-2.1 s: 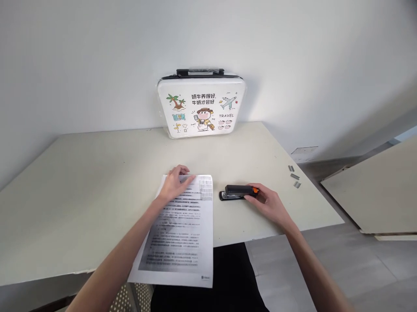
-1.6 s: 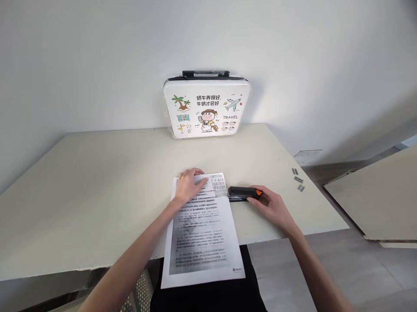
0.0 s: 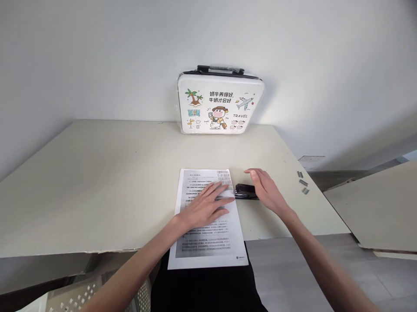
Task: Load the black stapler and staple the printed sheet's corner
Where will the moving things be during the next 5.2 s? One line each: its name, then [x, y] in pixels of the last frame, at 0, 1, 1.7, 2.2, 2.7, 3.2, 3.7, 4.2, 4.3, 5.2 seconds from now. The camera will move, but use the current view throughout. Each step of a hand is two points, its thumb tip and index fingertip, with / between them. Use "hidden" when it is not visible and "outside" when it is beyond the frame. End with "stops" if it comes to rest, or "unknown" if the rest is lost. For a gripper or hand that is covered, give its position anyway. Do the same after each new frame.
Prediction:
black stapler with orange button: [248, 192] [238, 191] [237, 192] [236, 192] [235, 193] [242, 193] [254, 189] [256, 189] [236, 189] [257, 194]
printed sheet: [207, 217] [206, 215] [207, 215] [208, 215] [207, 215] [206, 215] [205, 218] [204, 218] [205, 215] [194, 220]
left hand: [228, 212]/[235, 201] [229, 215]/[235, 204] [230, 215]/[235, 204] [230, 215]/[234, 203] [230, 215]/[233, 202] [229, 214]/[234, 202] [229, 215]/[232, 200] [227, 212]/[232, 199] [226, 212]/[231, 200] [177, 234]/[185, 210]
right hand: [254, 173]/[244, 175] [234, 174]/[226, 177] [231, 176]/[226, 177] [230, 176]/[226, 175] [231, 176]/[226, 175] [228, 178]/[226, 175] [226, 179]/[222, 173] [224, 178]/[220, 170] [226, 176]/[222, 169] [261, 201]/[259, 194]

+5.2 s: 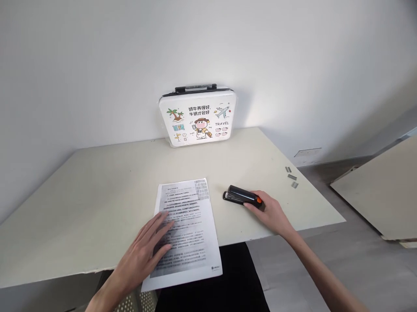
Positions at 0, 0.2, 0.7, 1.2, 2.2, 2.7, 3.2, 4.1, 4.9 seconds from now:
black stapler with orange button: [243, 197] [246, 197] [272, 197] [259, 196] [192, 172] [195, 172] [194, 174] [191, 173] [200, 168]
printed sheet: [184, 231] [187, 226] [240, 178] [254, 174] stops
left hand: [168, 246]/[174, 221] [172, 252]/[176, 223] [238, 200]/[232, 178] [227, 175]/[227, 166] [178, 164]/[182, 166] [160, 161]/[165, 164] [165, 162]/[170, 166] [170, 170]/[177, 169] [177, 173]/[178, 166]
right hand: [247, 203]/[247, 196] [250, 201]/[249, 196] [280, 205]/[275, 201] [265, 203]/[263, 200] [199, 168]/[197, 169] [207, 166]/[201, 166] [197, 179]/[199, 174] [206, 176]/[194, 175] [202, 174]/[206, 169]

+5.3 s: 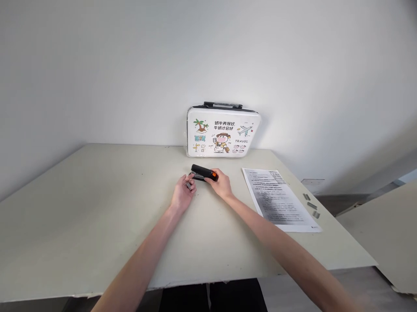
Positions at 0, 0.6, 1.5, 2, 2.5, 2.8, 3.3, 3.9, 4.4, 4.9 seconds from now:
black stapler with orange button: [204, 172] [196, 166] stops
printed sheet: [276, 198] [276, 198] [276, 198] [276, 198] [276, 198] [276, 198] [276, 198] [275, 194] [247, 223] [210, 233]
left hand: [187, 175]/[192, 176] [184, 177]/[193, 175] [200, 176]/[209, 178] [200, 176]/[209, 178] [201, 176]/[210, 178] [201, 176]/[209, 178] [200, 176]/[209, 179] [204, 175]/[211, 180] [229, 198]/[225, 192] [214, 209]/[210, 192]
right hand: [206, 178]/[208, 173] [191, 186]/[192, 179] [309, 192]/[307, 193] [329, 202]/[321, 198] [314, 204]/[312, 199] [309, 196]/[307, 194] [299, 195]/[295, 188] [279, 212]/[275, 196] [248, 248]/[247, 222] [303, 221]/[312, 206]

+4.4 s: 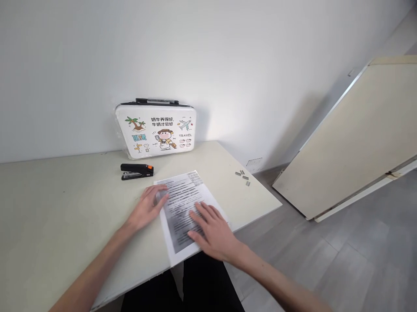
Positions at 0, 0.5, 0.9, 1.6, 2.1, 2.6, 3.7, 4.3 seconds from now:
printed sheet: [189, 213] [157, 236] [152, 239] [154, 242] [153, 241] [147, 234] [140, 231] [140, 231]
bunch of staple strips: [244, 177] [244, 177] [240, 174] [197, 173] [182, 174] [166, 175] [162, 176] [162, 176]
left hand: [169, 195]/[169, 191] [158, 210]/[156, 195] [153, 212]/[153, 197] [155, 214]/[157, 199] [154, 213]/[157, 200] [146, 208]/[149, 197] [142, 207]/[144, 198] [134, 201]/[138, 195]
right hand: [191, 234]/[190, 212] [236, 196]/[242, 183] [235, 177]/[243, 169] [194, 174]/[193, 171] [166, 172]/[161, 171] [161, 169]/[158, 168] [166, 169]/[166, 166] [207, 199]/[202, 199]

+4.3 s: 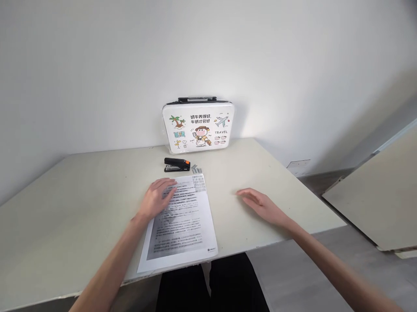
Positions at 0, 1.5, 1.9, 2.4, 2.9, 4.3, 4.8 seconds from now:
black stapler with orange button: [177, 165] [247, 198] [248, 202] stops
left hand: [176, 189]/[178, 184] [244, 198]/[243, 193] [244, 208]/[238, 197] [230, 209]/[225, 206] [195, 174]/[196, 171] [186, 171]/[185, 169] [177, 162]/[184, 167]
right hand: [245, 199]/[238, 197] [271, 187]/[258, 189] [264, 190]/[255, 191] [263, 192]/[252, 194] stops

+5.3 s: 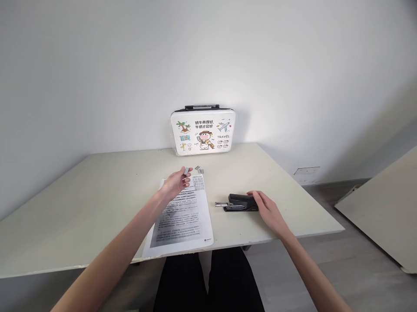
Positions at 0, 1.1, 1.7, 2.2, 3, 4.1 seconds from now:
staple strip: [186, 172] [207, 184] [215, 195] [220, 202] hidden hidden
left hand: [186, 166]/[192, 171] [216, 184]/[211, 191] [218, 196]/[217, 197] [224, 202]/[219, 203] [224, 204]/[221, 204] [235, 207]/[232, 202]

